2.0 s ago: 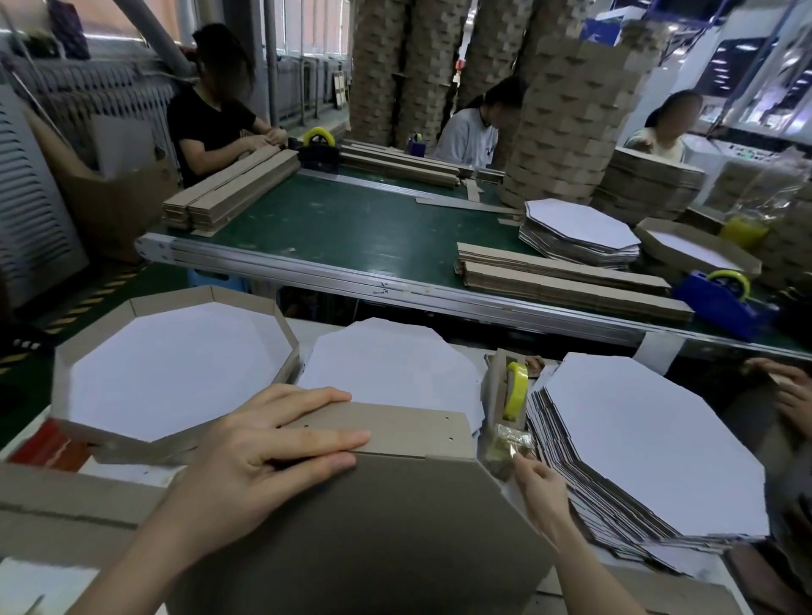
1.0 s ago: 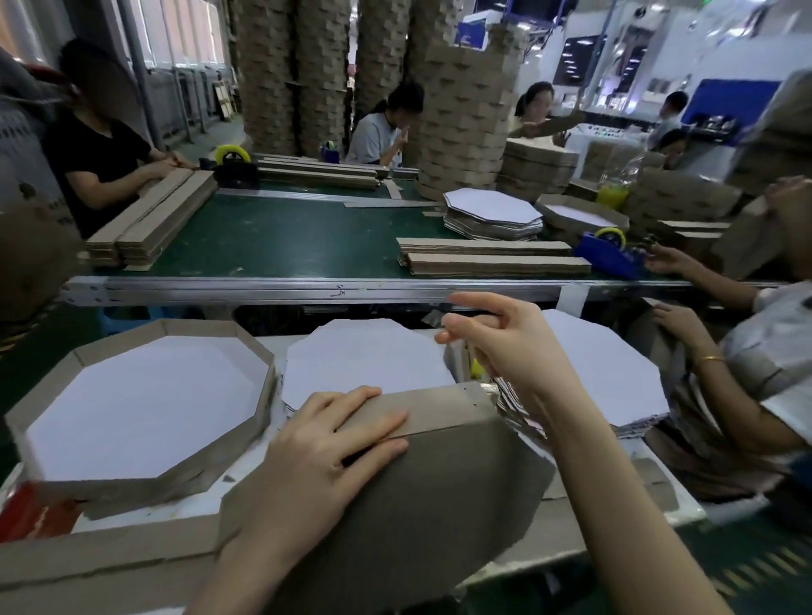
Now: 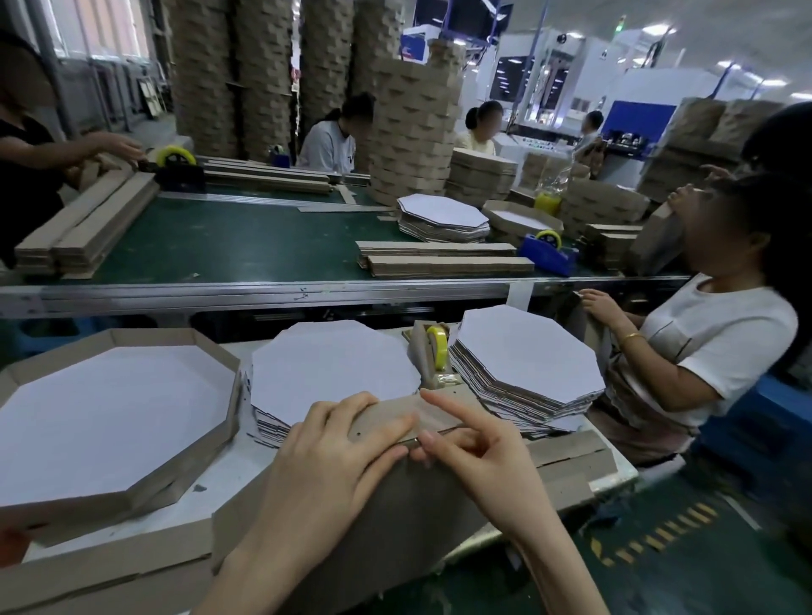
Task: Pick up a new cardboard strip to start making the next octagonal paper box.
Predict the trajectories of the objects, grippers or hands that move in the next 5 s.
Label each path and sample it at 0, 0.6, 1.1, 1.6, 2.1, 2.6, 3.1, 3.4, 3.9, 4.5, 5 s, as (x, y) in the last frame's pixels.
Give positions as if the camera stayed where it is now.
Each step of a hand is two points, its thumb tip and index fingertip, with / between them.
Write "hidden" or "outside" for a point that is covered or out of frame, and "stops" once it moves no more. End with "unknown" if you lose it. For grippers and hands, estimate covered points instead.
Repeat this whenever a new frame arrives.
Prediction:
octagonal brown cardboard box: (393, 507) (398, 494) (409, 470) (349, 480) (343, 489) (365, 492) (336, 495) (335, 467) (326, 496) (304, 495) (299, 504)
brown cardboard side strip: (565, 495) (565, 495) (565, 495) (565, 495) (586, 464) (529, 382) (451, 366) (455, 347) (408, 370) (362, 407) (351, 414)
piece of clear tape: (417, 429) (443, 410) hidden hidden hidden hidden hidden hidden hidden hidden hidden
left hand: (394, 445)/(404, 417) (426, 427)/(407, 416) (412, 413)/(398, 390) (347, 428)/(330, 398) (341, 429)/(324, 399) (355, 446)/(344, 406) (379, 441)/(340, 348) (355, 438)/(314, 369) (331, 475)/(293, 404) (314, 456)/(284, 388) (310, 466)/(274, 385)
right hand: (420, 436)/(419, 391) (449, 411)/(434, 397) (484, 488)/(480, 475) (486, 519)/(477, 503) (480, 528)/(464, 495) (457, 344)/(465, 323) (376, 348)/(371, 317) (396, 330)/(387, 296) (358, 407)/(340, 364) (293, 418)/(263, 392) (286, 422)/(295, 416)

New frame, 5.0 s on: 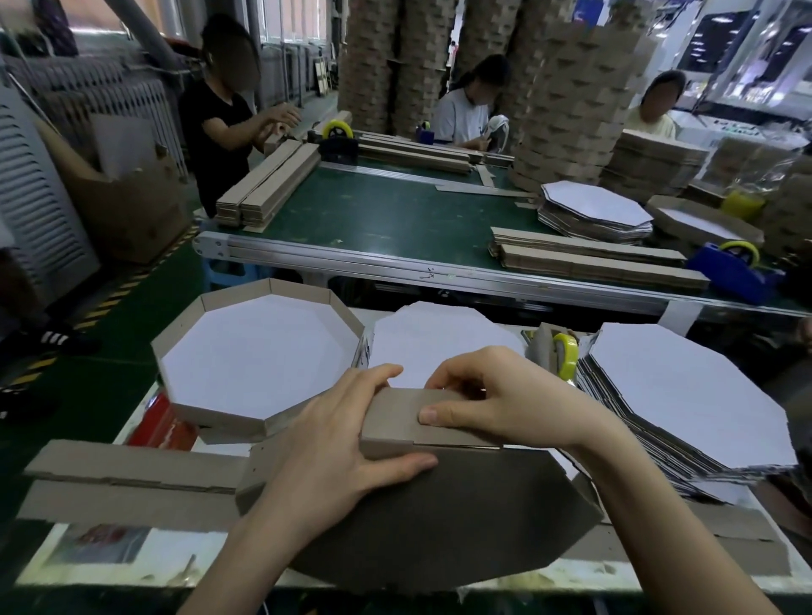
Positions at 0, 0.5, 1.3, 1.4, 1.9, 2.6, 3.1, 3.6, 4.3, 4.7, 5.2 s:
octagonal brown cardboard box: (419, 501) (419, 508) (432, 503) (432, 502) (456, 501) (519, 460) (517, 446) (510, 438) (509, 453) (499, 483) (435, 525)
brown cardboard side strip: (507, 437) (525, 445) (573, 460) (578, 457) (597, 454) (598, 399) (586, 391) (584, 386) (605, 399) (630, 424) (532, 443)
piece of clear tape: hidden hidden hidden hidden hidden hidden hidden (578, 404) (589, 431) (573, 367) (504, 353)
left hand: (438, 468)/(412, 371) (448, 454)/(421, 392) (444, 453)/(459, 421) (442, 455)/(456, 424) (464, 457)/(481, 432) (530, 415)/(538, 394) (523, 406)/(531, 388) (518, 400)/(528, 378) (529, 412)/(539, 394) (517, 426)/(524, 407) (468, 437)/(463, 374)
right hand: (418, 412)/(425, 406) (439, 404)/(449, 416) (483, 389)/(476, 413) (507, 394)/(495, 411) (566, 342)/(553, 349) (561, 399)/(570, 408) (580, 383)/(574, 389) (581, 414)/(579, 422) (597, 433)/(587, 444) (573, 354)/(568, 351) (509, 355)/(535, 311)

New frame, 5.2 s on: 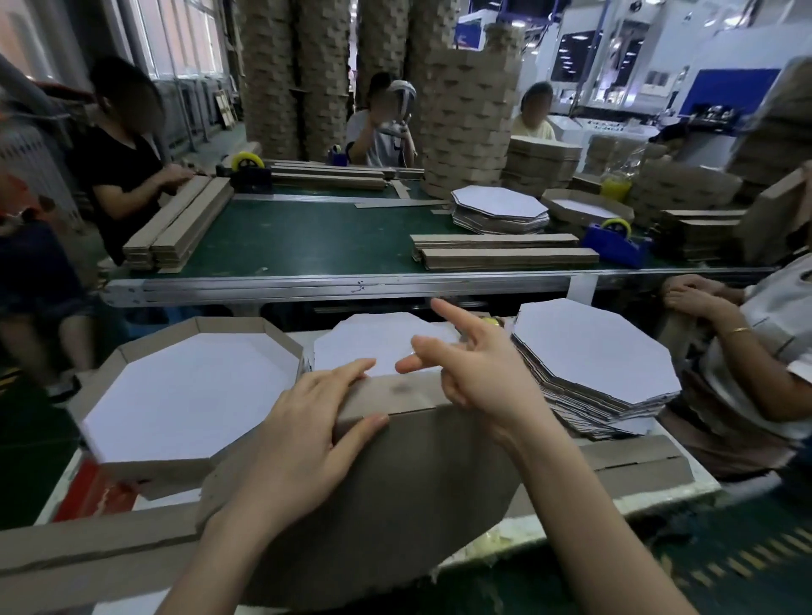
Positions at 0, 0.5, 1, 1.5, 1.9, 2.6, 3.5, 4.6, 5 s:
octagonal brown cardboard box: (374, 495) (356, 512) (353, 506) (361, 503) (356, 499) (367, 500) (373, 501) (367, 480) (361, 482)
brown cardboard side strip: (425, 393) (406, 398) (420, 403) (428, 396) (421, 399) (472, 416) (454, 403) (396, 388) (369, 396)
piece of clear tape: (416, 336) (401, 403) (401, 421) (402, 402) (407, 427) (416, 425) hidden hidden hidden
left hand: (390, 411)/(381, 360) (372, 430)/(386, 374) (365, 426)/(388, 391) (381, 433)/(378, 355) (366, 426)/(391, 398) (412, 421)/(407, 404) (439, 445)/(400, 374) (359, 437)/(331, 367) (367, 437)/(353, 368)
right hand: (418, 336)/(437, 296) (405, 402)/(418, 352) (406, 423)/(420, 368) (413, 401)/(416, 351) (406, 435)/(423, 373) (399, 459)/(423, 365) (451, 371)/(433, 362) (412, 363)/(416, 386) (399, 376)/(398, 373)

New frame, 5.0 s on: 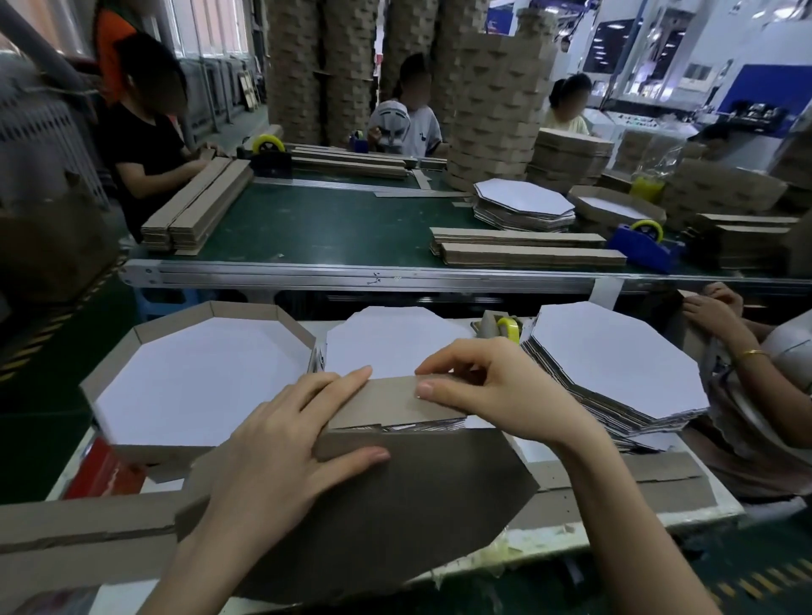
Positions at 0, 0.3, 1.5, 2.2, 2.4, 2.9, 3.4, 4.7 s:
octagonal brown cardboard box: (374, 495) (365, 491) (338, 503) (383, 473) (399, 463) (432, 445) (428, 440) (388, 472)
brown cardboard side strip: (387, 403) (377, 417) (349, 429) (387, 381) (404, 367) (429, 357) (430, 351) (399, 385)
piece of clear tape: hidden hidden hidden hidden hidden hidden (523, 375) (435, 302)
left hand: (384, 449)/(371, 371) (370, 436)/(371, 375) (335, 450)/(352, 409) (407, 395)/(418, 384) (416, 384)/(425, 369) (447, 372)/(450, 361) (444, 367)/(445, 355) (386, 405)/(395, 384)
right hand: (419, 383)/(417, 379) (388, 403)/(386, 394) (363, 416)/(358, 401) (518, 380)/(526, 377) (515, 379)/(524, 384) (510, 376)/(512, 380) (535, 379)/(527, 375) (435, 300)/(432, 301)

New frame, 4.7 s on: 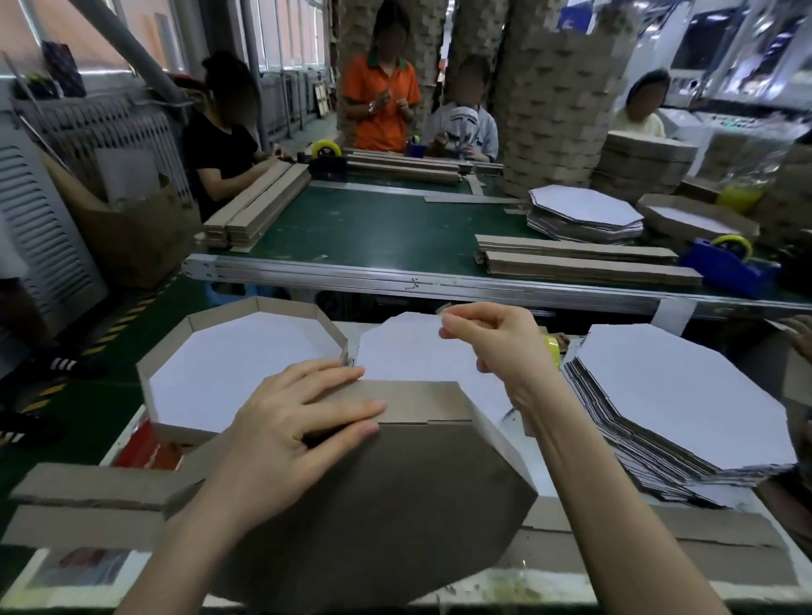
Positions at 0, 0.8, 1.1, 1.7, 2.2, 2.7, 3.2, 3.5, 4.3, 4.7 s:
octagonal brown cardboard box: (362, 495) (289, 528) (296, 532) (286, 533) (276, 538) (279, 546) (270, 549) (282, 537) (294, 536) (305, 526)
brown cardboard side strip: (387, 401) (314, 432) (326, 430) (322, 433) (315, 430) (355, 437) (336, 442) (360, 431) (366, 427) (365, 425)
piece of clear tape: (445, 313) (326, 412) (334, 404) (336, 413) (337, 420) (330, 466) (341, 463) (350, 461) (351, 464) (353, 467)
left hand: (368, 421)/(385, 399) (307, 395)/(325, 409) (309, 394)/(319, 407) (339, 473)/(331, 389) (318, 465)/(309, 354) (306, 468)/(358, 423) (321, 472)/(321, 369) (318, 456)/(354, 401) (313, 452)/(345, 393) (312, 455)/(350, 408)
right hand: (446, 312)/(443, 312) (342, 410)/(328, 417) (357, 400)/(344, 406) unknown

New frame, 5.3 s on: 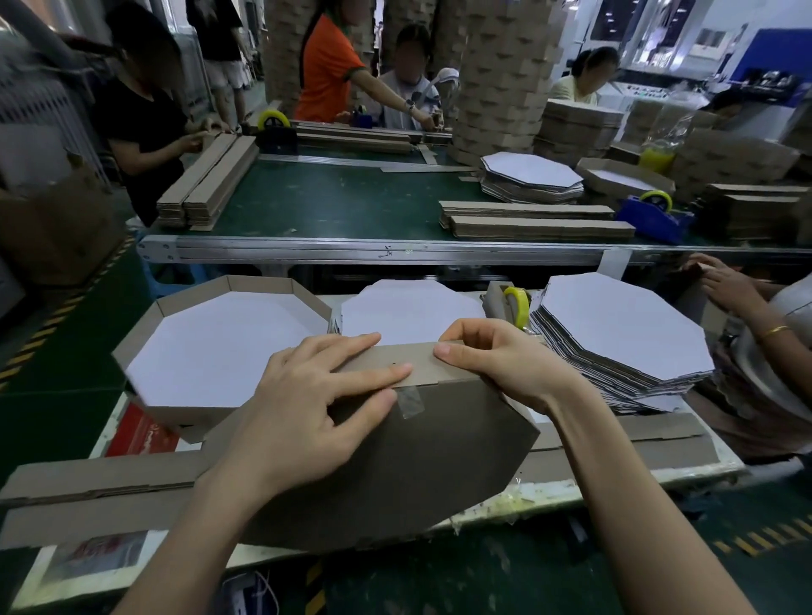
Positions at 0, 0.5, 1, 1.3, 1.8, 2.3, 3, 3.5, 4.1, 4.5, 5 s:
octagonal brown cardboard box: (374, 450) (374, 452) (374, 451) (387, 441) (397, 418) (422, 404) (427, 396) (425, 396) (405, 429) (403, 425) (393, 422)
brown cardboard side strip: (412, 363) (422, 363) (416, 368) (426, 361) (425, 328) (427, 320) (439, 316) (439, 318) (435, 355) (444, 363) (441, 363)
piece of clear tape: hidden hidden hidden hidden hidden hidden (535, 349) (541, 362) (465, 288) (462, 353) (454, 343)
left hand: (387, 384)/(415, 366) (414, 382)/(412, 367) (435, 413)/(407, 324) (446, 394)/(404, 342) (450, 359)/(416, 302) (449, 343)/(411, 299) (462, 338)/(420, 296) (462, 344)/(421, 296) (471, 394)/(429, 349) (482, 399)/(431, 303) (478, 404)/(455, 363)
right hand: (434, 348)/(436, 357) (437, 346)/(437, 358) (431, 348)/(433, 357) (438, 335)/(438, 342) (522, 331)/(516, 335) (525, 347)/(530, 344) (546, 352)/(541, 347) (543, 370)/(539, 373) (467, 277)/(455, 283) (463, 344)/(442, 342) (459, 341)/(436, 336)

